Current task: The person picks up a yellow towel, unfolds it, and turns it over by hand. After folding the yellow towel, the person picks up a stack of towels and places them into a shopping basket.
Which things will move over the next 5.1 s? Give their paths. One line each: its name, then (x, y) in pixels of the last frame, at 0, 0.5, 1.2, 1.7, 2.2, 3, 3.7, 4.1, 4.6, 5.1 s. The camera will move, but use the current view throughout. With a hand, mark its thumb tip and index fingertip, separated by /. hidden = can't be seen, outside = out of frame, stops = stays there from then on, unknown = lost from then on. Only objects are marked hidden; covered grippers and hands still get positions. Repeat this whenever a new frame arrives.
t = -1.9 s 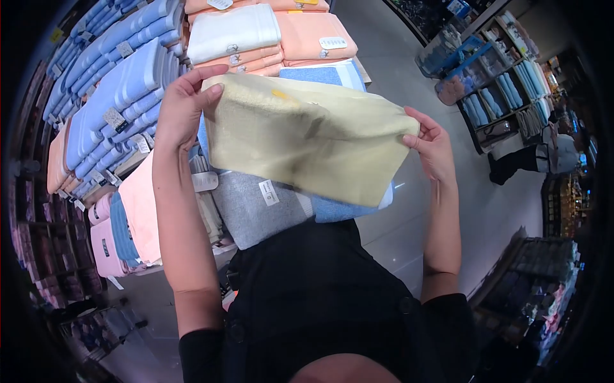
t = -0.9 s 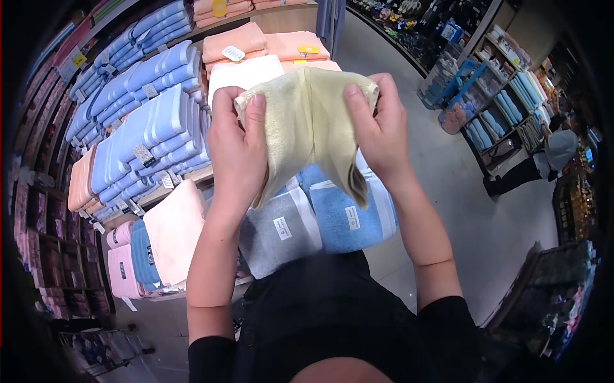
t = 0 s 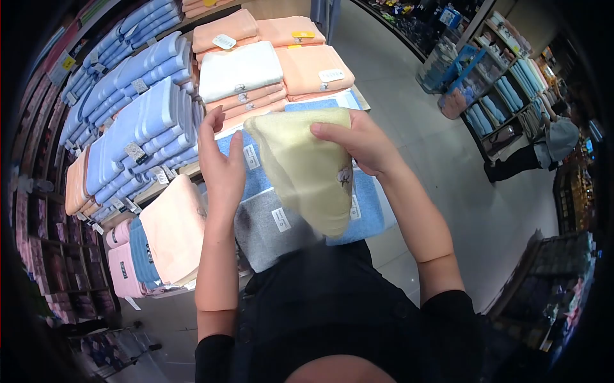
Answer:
yellow towel: (305, 165) (275, 158) (270, 175) (293, 175) (292, 191) (300, 205) (299, 215) (290, 220) (292, 221) (289, 214)
left hand: (240, 133)/(224, 112) (234, 170)/(255, 132) (251, 211)/(259, 168) (277, 204)/(257, 159) (288, 199)/(268, 178) (307, 227)/(282, 193) (314, 223)/(302, 187) (317, 231)/(307, 182) (314, 215)/(308, 195) (313, 211)/(306, 191)
right hand: (313, 127)/(305, 122) (292, 160)/(271, 143) (272, 169)/(295, 96) (318, 172)/(322, 159) (293, 212)/(301, 181) (304, 223)/(303, 188) (285, 247)/(280, 184) (280, 249)/(272, 182) (278, 237)/(275, 200) (277, 230)/(275, 196)

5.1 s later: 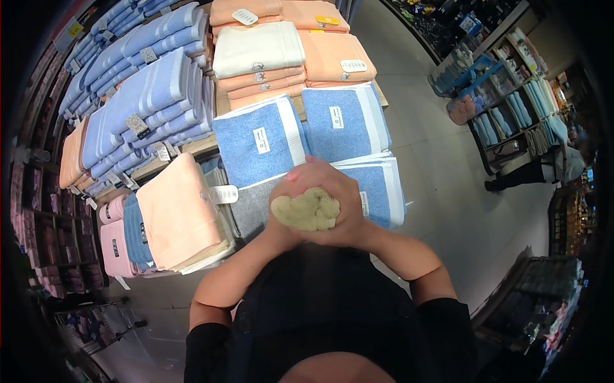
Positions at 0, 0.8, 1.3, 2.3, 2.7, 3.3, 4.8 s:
yellow towel: (306, 210) (302, 203) (298, 213) (303, 203) (309, 199) (300, 197) (318, 183)
left hand: (329, 208)/(323, 186) (316, 213)/(311, 176) (320, 202)/(312, 182) (324, 205)/(320, 177) (326, 203)/(321, 175) (321, 204)/(313, 169) (283, 207)/(266, 199)
right hand: (293, 227)/(297, 191) (287, 220)/(291, 175) (288, 220)/(293, 198) (286, 213)/(283, 189) (285, 205)/(293, 191) (282, 212)/(283, 176) (355, 186)/(359, 170)

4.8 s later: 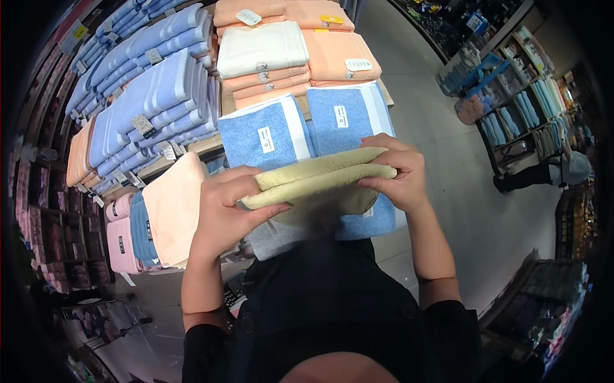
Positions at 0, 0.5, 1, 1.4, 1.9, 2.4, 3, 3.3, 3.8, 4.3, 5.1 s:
yellow towel: (319, 182) (308, 176) (306, 171) (306, 171) (307, 177) (332, 163) (292, 139) (301, 149) (325, 173) (279, 200) (179, 212)
left hand: (283, 206)/(267, 197) (261, 153)/(256, 123) (303, 180)/(288, 153) (317, 198)/(294, 169) (274, 180)/(258, 166) (300, 210)/(293, 173) (299, 189)/(285, 168) (299, 190)/(284, 168) (309, 202)/(282, 162) (248, 196)/(249, 179) (154, 233)/(146, 205)
right hand: (356, 186)/(361, 169) (338, 136)/(345, 112) (298, 177)/(306, 143) (318, 170)/(341, 135) (318, 158)/(322, 144) (370, 153)/(355, 135) (320, 184)/(341, 142) (339, 159)/(359, 128) (337, 188)/(341, 152) (322, 197)/(312, 183) (205, 239)/(191, 206)

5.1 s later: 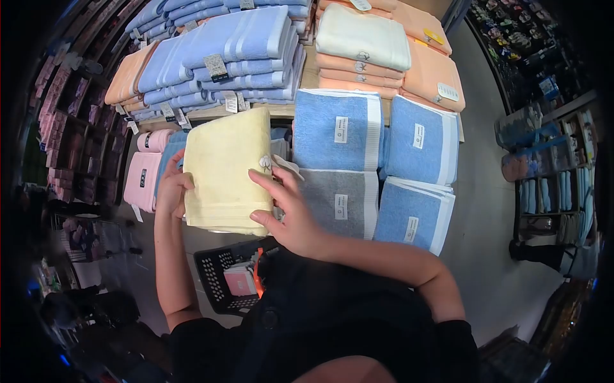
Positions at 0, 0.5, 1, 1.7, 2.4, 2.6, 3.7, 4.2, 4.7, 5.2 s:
yellow towel: (228, 172) (230, 167) (221, 172) (133, 203) (325, 173) (326, 174) (327, 168) (327, 166) (323, 169) (340, 168)
stack of peach, yellow and white towels: (230, 171) (230, 171) (251, 180) (177, 196) (372, 187) (372, 186) (374, 180) (373, 178) (374, 182) (382, 186)
left hand: (190, 184)/(189, 150) (196, 169)/(210, 143) (206, 176)/(206, 151) (151, 200)/(145, 177) (307, 147)/(338, 142) (345, 105)/(363, 121) (357, 154)/(353, 149) (347, 132)/(343, 132) (351, 150)/(341, 154) (364, 183)/(365, 144)
right hand: (252, 214)/(250, 174) (286, 194)/(282, 187) (271, 192)/(266, 186) (221, 194)/(205, 183) (444, 152)/(420, 135) (420, 131)/(406, 127) (407, 169)/(403, 171) (413, 162)/(406, 162) (413, 173)/(411, 174) (404, 201)/(406, 173)

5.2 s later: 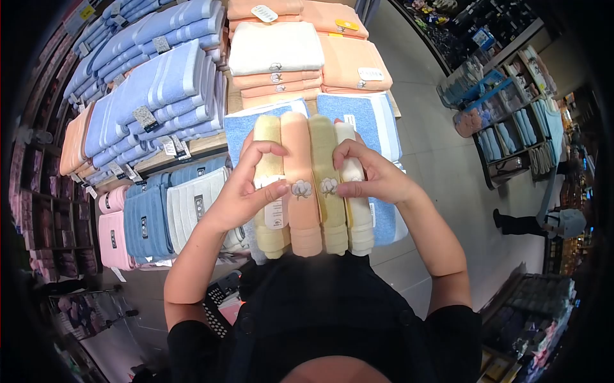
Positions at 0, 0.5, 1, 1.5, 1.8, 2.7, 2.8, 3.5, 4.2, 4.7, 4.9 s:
yellow towel: (270, 182) (273, 186) (276, 181) (277, 186) (268, 179) (273, 170) (271, 170) (282, 188) (273, 193) (273, 190) (278, 187)
left hand: (292, 190)/(285, 153) (290, 198)/(283, 137) (303, 184)/(282, 133) (248, 180)/(272, 152) (276, 165)/(268, 131) (298, 159)/(257, 118) (296, 161)/(255, 120) (261, 170)/(292, 156) (251, 159)/(284, 148) (281, 165)/(280, 148) (284, 159)/(284, 145)
right hand: (340, 194)/(335, 167) (334, 192)/(335, 126) (315, 205)/(336, 127) (378, 173)/(352, 141) (352, 164)/(348, 132) (357, 151)/(371, 116) (359, 151)/(373, 114) (366, 153)/(344, 135) (376, 136)/(342, 138) (345, 158)/(346, 129) (344, 143)/(342, 128)

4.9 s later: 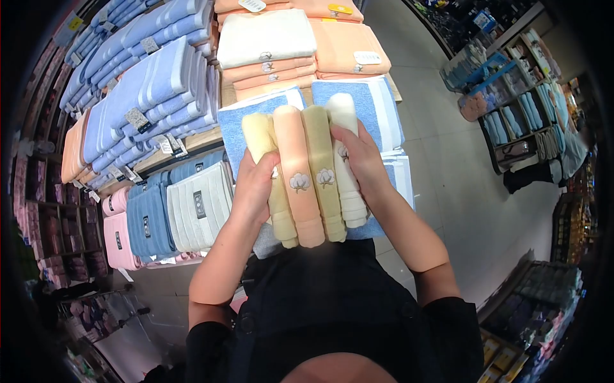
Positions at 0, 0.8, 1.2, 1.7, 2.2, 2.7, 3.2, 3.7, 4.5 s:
yellow towel: (272, 180) (271, 189) (269, 178) (271, 176) (276, 175) (271, 154) (273, 151) (282, 183) (295, 184)
stack of peach, yellow and white towels: (318, 173) (317, 182) (319, 181) (322, 182) (324, 180) (325, 179) (331, 176) (327, 179) (327, 183)
left hand: (275, 150)/(276, 135) (241, 163)/(260, 135) (301, 172)/(247, 120) (301, 179)/(249, 123) (304, 179)/(255, 121) (316, 175)/(283, 112) (325, 176)/(303, 117) (265, 169)/(260, 134) (283, 173)/(281, 137)
right hand: (338, 131)/(336, 114) (368, 133)/(345, 120) (362, 104)/(336, 110) (317, 149)/(322, 118) (317, 134)/(322, 111) (368, 97)/(345, 106) (373, 88)/(366, 120) (407, 154)/(378, 112) (359, 157)/(354, 118)

